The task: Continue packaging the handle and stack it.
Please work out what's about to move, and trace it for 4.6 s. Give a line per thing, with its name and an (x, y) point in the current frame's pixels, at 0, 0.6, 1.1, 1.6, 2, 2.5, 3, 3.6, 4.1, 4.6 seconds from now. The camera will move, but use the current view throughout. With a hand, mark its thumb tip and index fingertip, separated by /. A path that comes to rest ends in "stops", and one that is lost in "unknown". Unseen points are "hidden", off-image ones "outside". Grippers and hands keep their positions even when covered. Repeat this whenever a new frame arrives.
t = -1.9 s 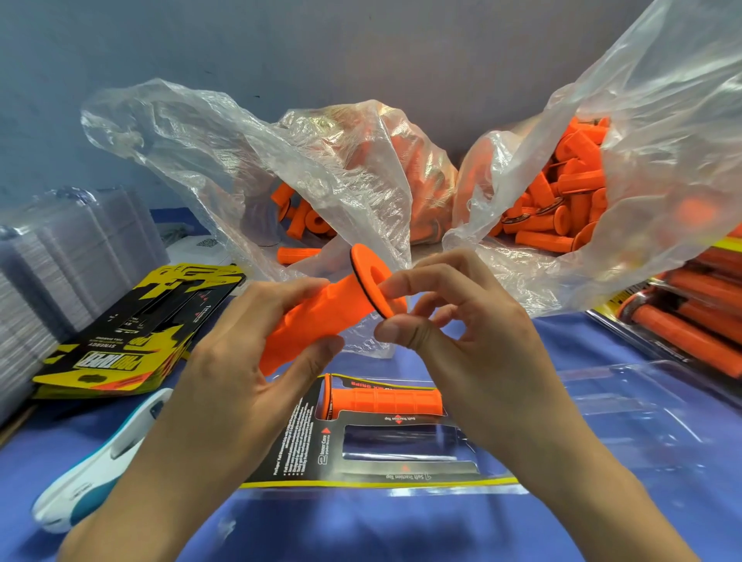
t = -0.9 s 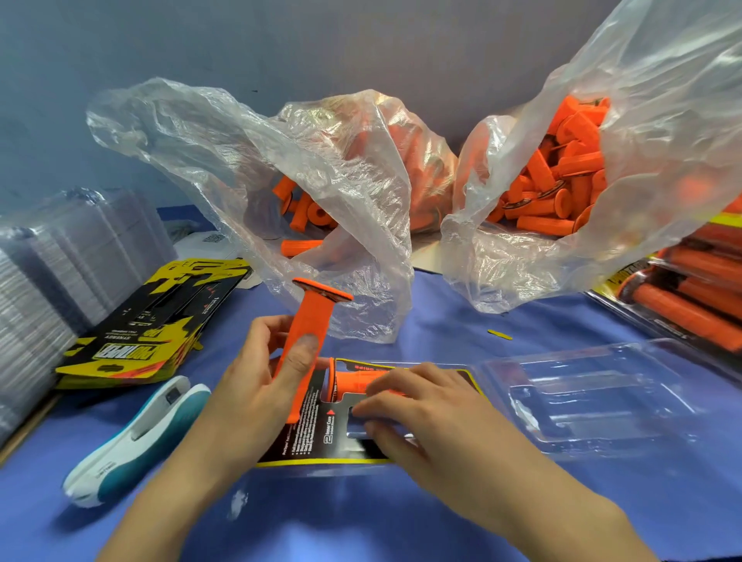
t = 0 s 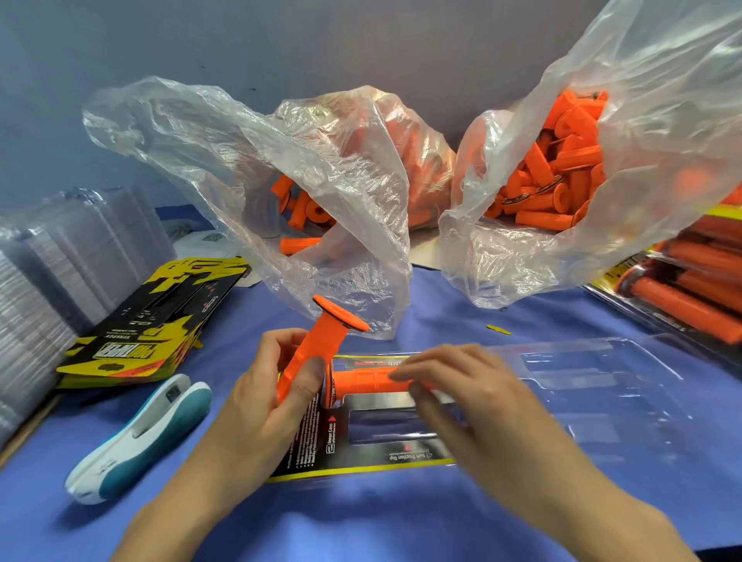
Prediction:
orange handlebar grip: (314, 350) (426, 391) (451, 419) (449, 429) (408, 432) (417, 424) (415, 421) (409, 419) (414, 421) (416, 421)
orange handlebar grip: (380, 380) (391, 378) (397, 376) (397, 377) (391, 386) (384, 379) stops
left hand: (318, 361)/(317, 350) (433, 416)/(430, 376) (457, 438)/(452, 402) (444, 425)/(449, 402) (326, 439)/(327, 413) (349, 513)/(348, 446) (345, 483)/(348, 432) (303, 457)/(331, 429) (305, 460)/(327, 439) (220, 379)/(236, 350)
right hand: (414, 388)/(390, 380) (498, 386)/(467, 366) (507, 391)/(472, 363) (508, 389)/(473, 361) (438, 401)/(417, 375) (382, 475)/(384, 464) (389, 461)/(385, 462) (387, 454)/(386, 453) (362, 478)/(346, 424) (354, 478)/(349, 428)

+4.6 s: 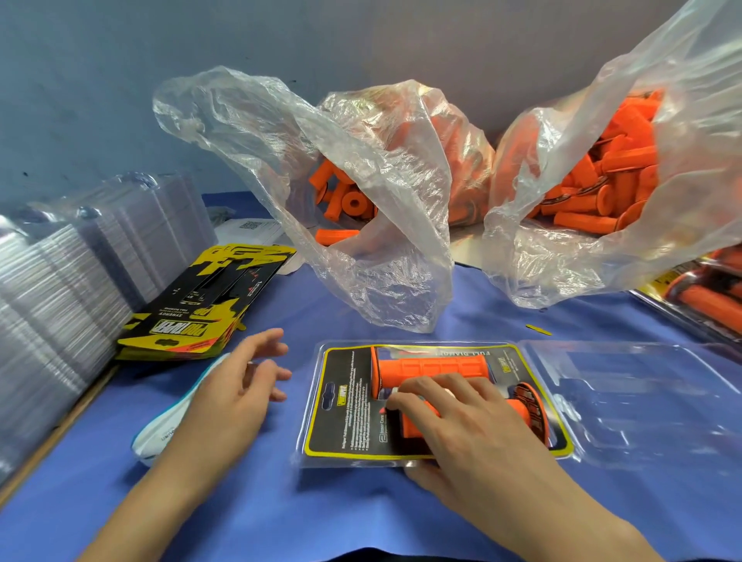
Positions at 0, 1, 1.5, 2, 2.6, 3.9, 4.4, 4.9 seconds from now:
orange handlebar grip: (464, 413) (462, 409) (453, 412) (449, 410) (449, 404) (449, 401) (449, 410) (452, 410)
clear clamshell pack with printed card: (432, 397) (424, 397) (420, 400) (418, 399) (411, 395) (418, 395) stops
left hand: (271, 360)/(287, 333) (363, 350)/(338, 355) (359, 348)/(326, 345) (345, 365)/(334, 358) (343, 369)/(334, 360) (344, 362)/(334, 359) (344, 364)/(334, 358) (339, 369)/(347, 382)
right hand: (403, 462)/(395, 415) (567, 396)/(555, 382) (625, 413)/(659, 387) (627, 417)/(691, 385) (527, 459)/(525, 438) (658, 427)/(656, 424) (567, 412)/(565, 366) (472, 464)/(467, 435)

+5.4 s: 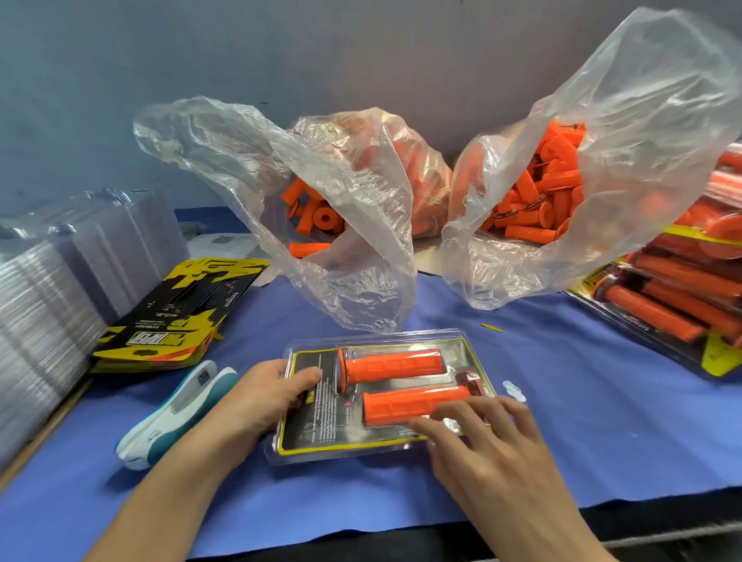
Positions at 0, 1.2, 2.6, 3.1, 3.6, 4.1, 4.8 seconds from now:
orange handlebar grip: (419, 402) (411, 398) (423, 370) (429, 372) stops
orange handlebar grip: (393, 365) (391, 363) (399, 343) (402, 341) (411, 343) stops
clear clamshell pack with printed card: (385, 392) (385, 390) (398, 367) (403, 363) stops
left hand: (319, 373)/(322, 389) (363, 346)/(357, 353) (348, 322)/(364, 314) (355, 402)/(358, 405) (323, 402)/(316, 407) (355, 396)/(350, 404) (225, 396)/(192, 383)
right hand: (444, 426)/(423, 424) (424, 420)/(396, 424) (430, 411)/(400, 404) (429, 408)/(414, 402) (437, 394)/(432, 399) (418, 398)/(412, 397) (392, 400)/(391, 403)

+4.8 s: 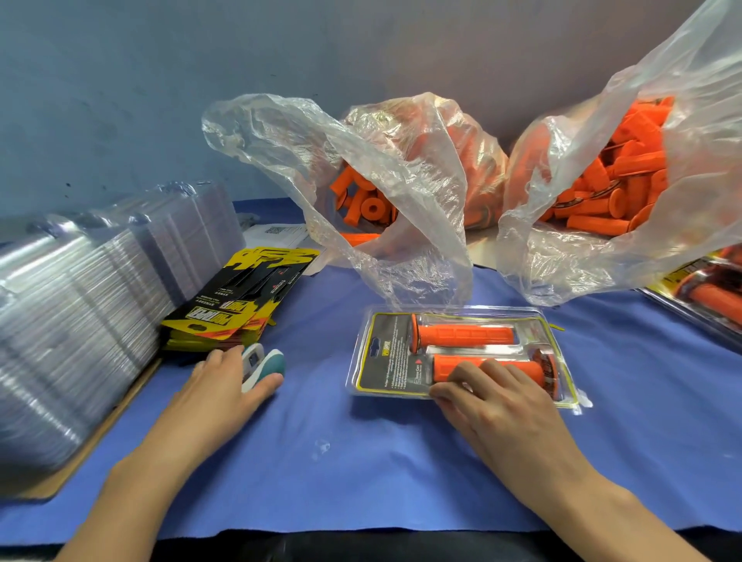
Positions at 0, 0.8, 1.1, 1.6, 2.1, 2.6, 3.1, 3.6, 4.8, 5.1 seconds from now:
orange handlebar grip: (490, 366) (493, 361) (493, 363) (492, 368) (504, 380) (510, 377) (497, 372) (496, 377) (462, 329) (462, 328)
orange handlebar grip: (465, 335) (468, 336) (470, 337) (468, 338) (474, 341) (479, 339) (456, 347) (445, 361) (435, 357) (437, 356)
clear clamshell pack with printed card: (460, 355) (464, 352) (465, 353) (462, 357) (470, 363) (477, 360) (462, 369) (456, 393) (470, 368) (470, 366)
teal and white stapler: (238, 380) (370, 424) (381, 411) (378, 419) (385, 434) (376, 428) (227, 386) stops
left hand: (279, 379)/(249, 365) (390, 365)/(403, 411) (396, 345)/(419, 392) (399, 357)/(412, 398) (406, 364)/(422, 413) (403, 364)/(421, 417) (286, 342)/(257, 323) (381, 388)/(373, 398) (446, 414)/(457, 439) (446, 409)/(453, 425)
right hand: (444, 396)/(443, 399) (455, 393)/(445, 386) (451, 390)/(445, 391) (447, 392)/(447, 401) (418, 394)/(405, 359) (425, 393)/(414, 349) (417, 412)/(399, 407) (451, 448)/(444, 457) (505, 435)/(491, 458) (501, 439)/(495, 449)

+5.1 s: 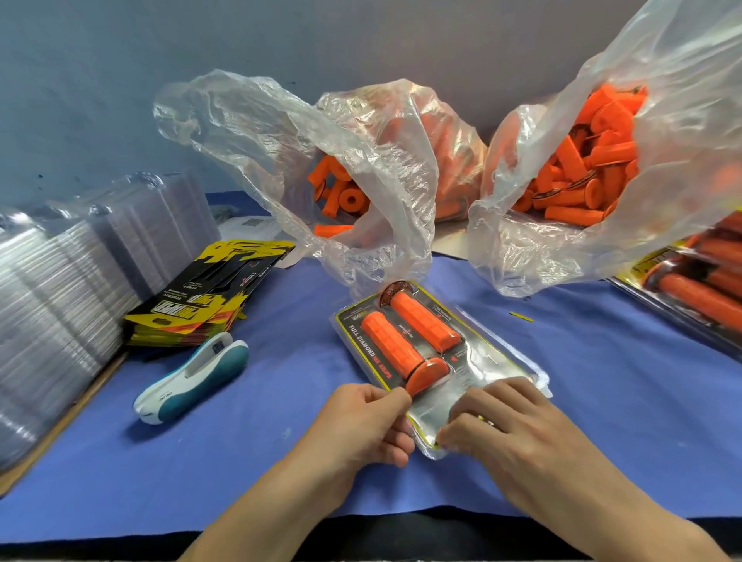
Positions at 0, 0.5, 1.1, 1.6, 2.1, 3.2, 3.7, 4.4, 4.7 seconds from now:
orange handlebar grip: (423, 320) (430, 329) (405, 318) (401, 319) (396, 328) (392, 327) (388, 324) (393, 324) (399, 324)
orange handlebar grip: (398, 348) (405, 359) (398, 348) (403, 350) (405, 361) (405, 360) (403, 356) (417, 357) (419, 355)
clear clamshell pack with printed card: (430, 358) (442, 366) (422, 346) (423, 346) (426, 351) (425, 349) (416, 348) stops
teal and white stapler: (191, 379) (191, 379) (191, 379) (191, 379) (191, 379) (191, 379) (205, 370) (358, 391) (355, 384)
left hand: (406, 401)/(411, 417) (391, 379)/(391, 392) (346, 344)/(348, 352) (325, 340)/(334, 360) (335, 365)/(335, 396) (338, 330)/(339, 366) (242, 374)/(202, 370) (379, 340)/(398, 381) (371, 331)/(393, 376)
right hand: (459, 430)/(450, 440) (457, 424)/(468, 447) (486, 395)/(499, 410) (509, 387)/(517, 397) (433, 390)/(424, 388) (417, 393)/(406, 391) (412, 388)/(403, 385) (417, 394)/(398, 385) (433, 386)/(423, 382)

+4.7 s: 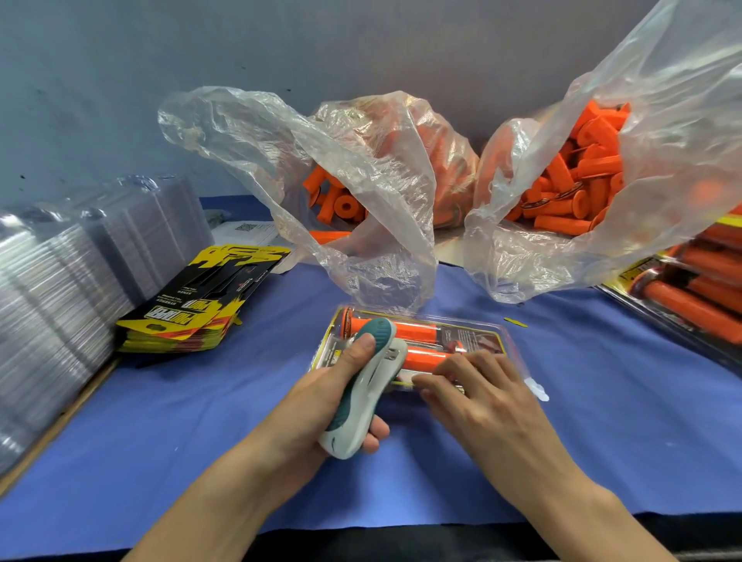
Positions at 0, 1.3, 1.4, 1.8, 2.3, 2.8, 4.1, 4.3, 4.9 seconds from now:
orange handlebar grip: (400, 329) (383, 333) (381, 334) (382, 333) (380, 328) (382, 328) (409, 353) (413, 359) (421, 350)
orange handlebar grip: (420, 360) (391, 363) (390, 364) (377, 362) (390, 357) (405, 358) (456, 376) (458, 386) (473, 358)
clear clamshell pack with printed card: (419, 351) (408, 355) (407, 356) (410, 355) (409, 348) (415, 348) (453, 367) (460, 375) (459, 358)
teal and white stapler: (363, 388) (370, 433) (370, 434) (374, 439) (341, 448) (214, 371) (211, 379) stops
left hand: (377, 336)/(397, 380) (398, 375)/(408, 416) (398, 374)/(407, 415) (403, 378)/(409, 425) (388, 395)/(368, 456) (253, 361)/(217, 339) (360, 380)/(362, 385) (355, 359)/(359, 391) (334, 364)/(343, 347)
right hand: (434, 390)/(425, 387) (423, 386)/(413, 394) (416, 389)/(413, 396) (398, 393)/(389, 365) (403, 401)/(396, 352) (427, 391)/(416, 388) (383, 420)/(385, 431) (382, 433)/(389, 444) (422, 418)/(421, 418)

